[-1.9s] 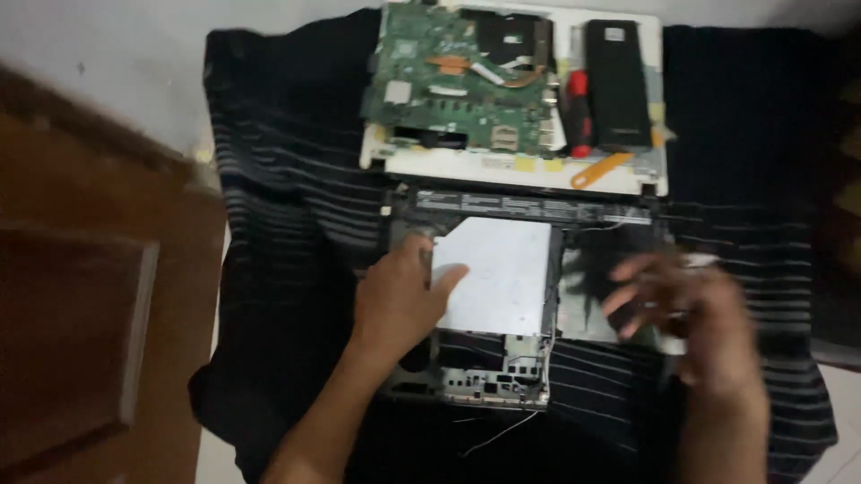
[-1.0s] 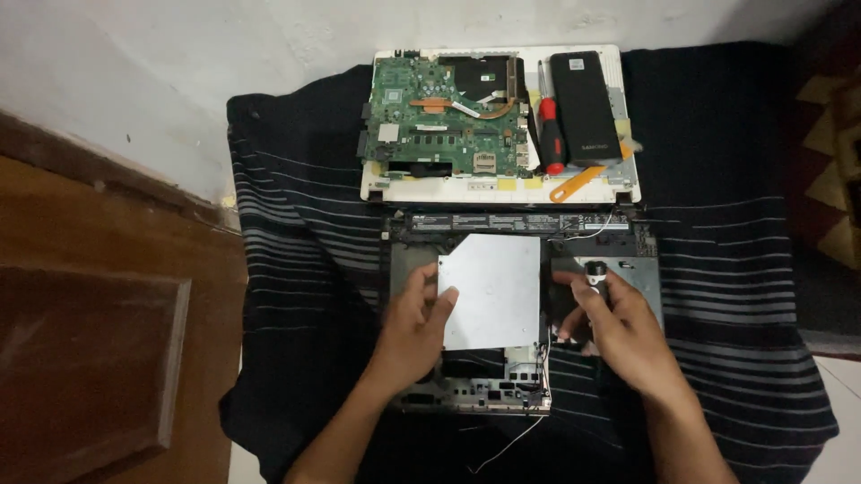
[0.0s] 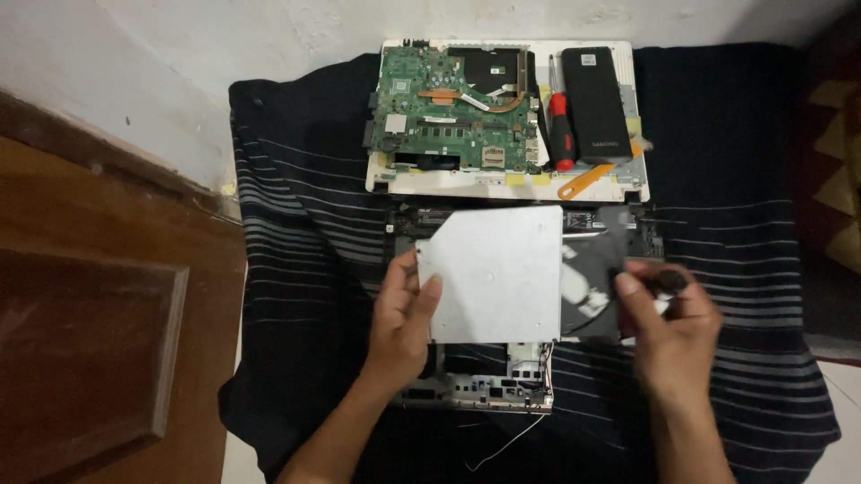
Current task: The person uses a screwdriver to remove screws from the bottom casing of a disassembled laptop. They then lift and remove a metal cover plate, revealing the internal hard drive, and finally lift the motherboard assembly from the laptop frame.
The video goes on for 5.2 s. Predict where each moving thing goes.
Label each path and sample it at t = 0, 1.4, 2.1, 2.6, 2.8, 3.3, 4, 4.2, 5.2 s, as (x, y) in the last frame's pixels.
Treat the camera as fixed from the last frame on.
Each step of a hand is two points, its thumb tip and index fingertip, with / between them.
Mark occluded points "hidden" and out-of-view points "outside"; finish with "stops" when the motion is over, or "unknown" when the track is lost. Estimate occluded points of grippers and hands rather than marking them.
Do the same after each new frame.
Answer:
silver optical disc drive: (498, 276) (483, 281) (474, 280) (504, 311) (515, 328) (532, 365) (527, 362) (525, 354) (523, 352)
black and silver screwdriver: (662, 296) (576, 332) (604, 326) (614, 326) (607, 350) (597, 352) (583, 354) stops
left hand: (436, 283)/(436, 253) (429, 294)/(426, 262) (417, 294)/(413, 264) (438, 303)/(445, 277) (452, 309)/(461, 284) (476, 321)/(494, 297) (481, 318)/(477, 289) (488, 316)/(500, 298) (483, 312)/(494, 285)
right hand: (623, 282)/(629, 271) (547, 338)/(561, 278) (569, 335)/(583, 261) (593, 335)/(576, 330) (599, 375)/(581, 372) (605, 420)/(553, 319) (589, 413)/(553, 317) (554, 385)/(522, 358) (557, 383)/(532, 357)

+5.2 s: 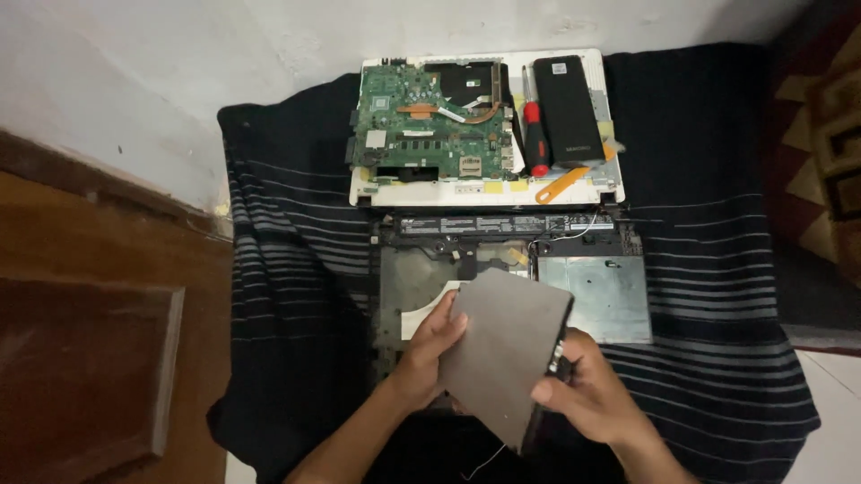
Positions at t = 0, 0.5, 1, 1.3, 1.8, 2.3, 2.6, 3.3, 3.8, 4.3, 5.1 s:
silver optical disc drive: (503, 355) (501, 344) (505, 337) (474, 295) (454, 281) (459, 286) (463, 292) (458, 293) (451, 285) stops
black and silver screwdriver: (557, 356) (561, 352) (564, 350) (575, 325) (679, 293) (649, 303) (583, 321) (564, 345) (614, 327) (552, 347) (567, 335)
left hand: (463, 318)/(477, 291) (456, 313)/(456, 290) (456, 309)/(460, 280) (424, 295)/(426, 273) (390, 292)/(391, 267) (398, 295)/(400, 269) (411, 302)/(409, 275) (404, 299)/(405, 275) (394, 299)/(395, 279) (400, 302)/(397, 278) (395, 295)/(396, 272)
right hand: (531, 383)/(509, 360) (539, 373)/(514, 361) (553, 365)/(535, 322) (530, 311)/(545, 333) (632, 270)/(633, 269) (602, 282)/(602, 286) (548, 308)/(560, 270) (522, 332)/(543, 275) (569, 308)/(570, 287) (509, 339)/(509, 309) (520, 328)/(526, 299)

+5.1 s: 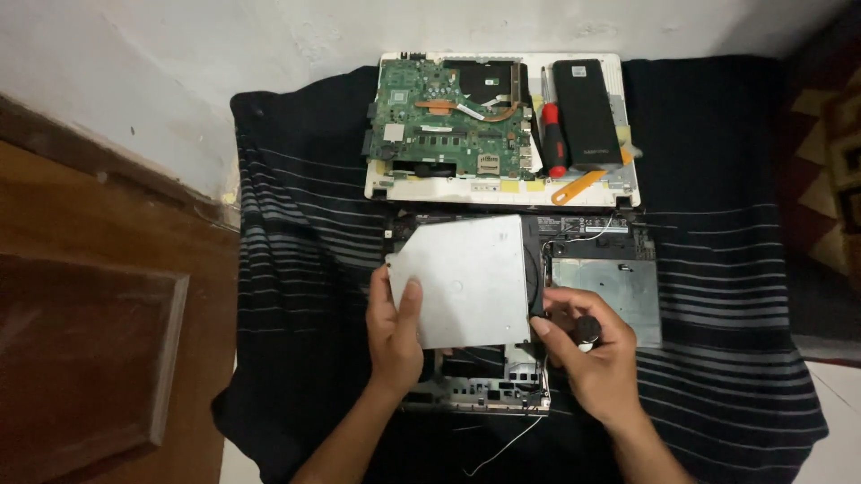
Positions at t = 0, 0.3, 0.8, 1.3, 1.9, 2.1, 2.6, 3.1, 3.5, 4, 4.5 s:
silver optical disc drive: (465, 282) (465, 292) (471, 286) (468, 285) (468, 279) (469, 280) (482, 281) (492, 285) (500, 291) (499, 287) (492, 282)
black and silver screwdriver: (584, 335) (568, 354) (584, 341) (564, 349) (560, 338) (558, 350) (562, 327) (574, 314) (594, 311) (605, 308) (635, 304)
left hand: (413, 287)/(413, 264) (417, 291)/(416, 268) (418, 292)/(418, 268) (423, 295)/(421, 274) (426, 285)/(424, 268) (428, 286)/(427, 269) (447, 289)/(440, 271) (456, 294)/(444, 260) (457, 298)/(450, 263) (453, 294)/(450, 262) (444, 289)/(438, 264)
right hand: (536, 326)/(543, 297) (517, 347)/(532, 326) (532, 332)/(550, 302) (518, 340)/(535, 314) (513, 337)/(531, 287) (511, 342)/(528, 293) (522, 328)/(535, 278) (545, 317)/(546, 292) (565, 307)/(564, 297) (574, 305)/(574, 294) (602, 296)/(603, 282)

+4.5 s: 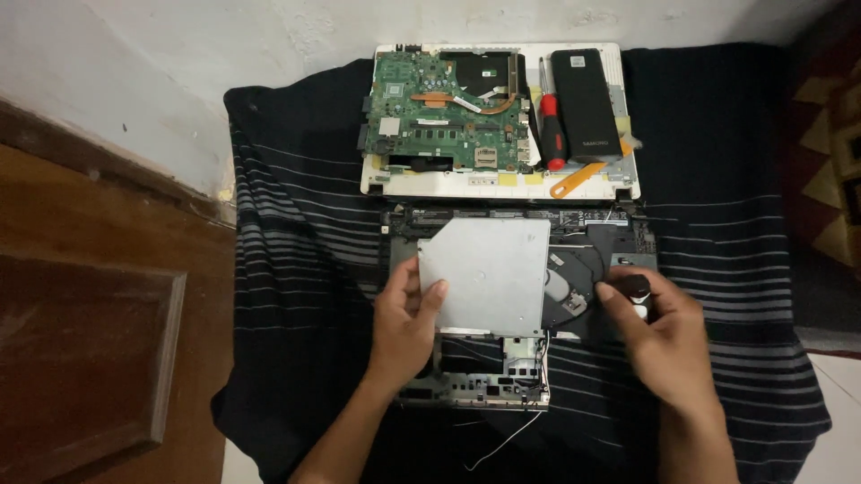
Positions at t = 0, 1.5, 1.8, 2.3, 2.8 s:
black and silver screwdriver: (636, 298) (709, 291) (711, 291) (699, 292) (612, 307)
left hand: (443, 285)/(437, 259) (421, 278)/(419, 250) (420, 277)/(421, 250) (422, 278)/(424, 250) (438, 286)/(438, 255)
right hand: (603, 291)/(604, 276) (668, 277)/(665, 267) (671, 276)/(668, 268) (658, 277)/(656, 271) (578, 298)/(579, 285)

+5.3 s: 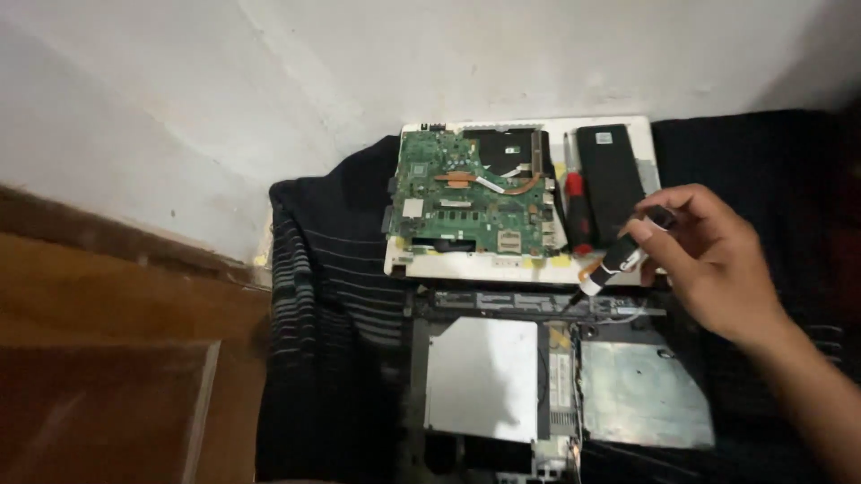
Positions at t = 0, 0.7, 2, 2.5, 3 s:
black and silver screwdriver: (618, 255) (603, 305) (558, 368) (558, 368) hidden
green laptop motherboard: (470, 194) (470, 194) (467, 199) (431, 185) (301, 158)
left hand: outside/(582, 482) (571, 354)/(586, 352) (401, 215)/(388, 198) (334, 214)/(340, 195) (238, 233)/(235, 245)
right hand: (637, 230)/(646, 208) (601, 278)/(597, 256) (555, 264)/(550, 266) (547, 307)/(546, 287) (504, 457)/(453, 347)

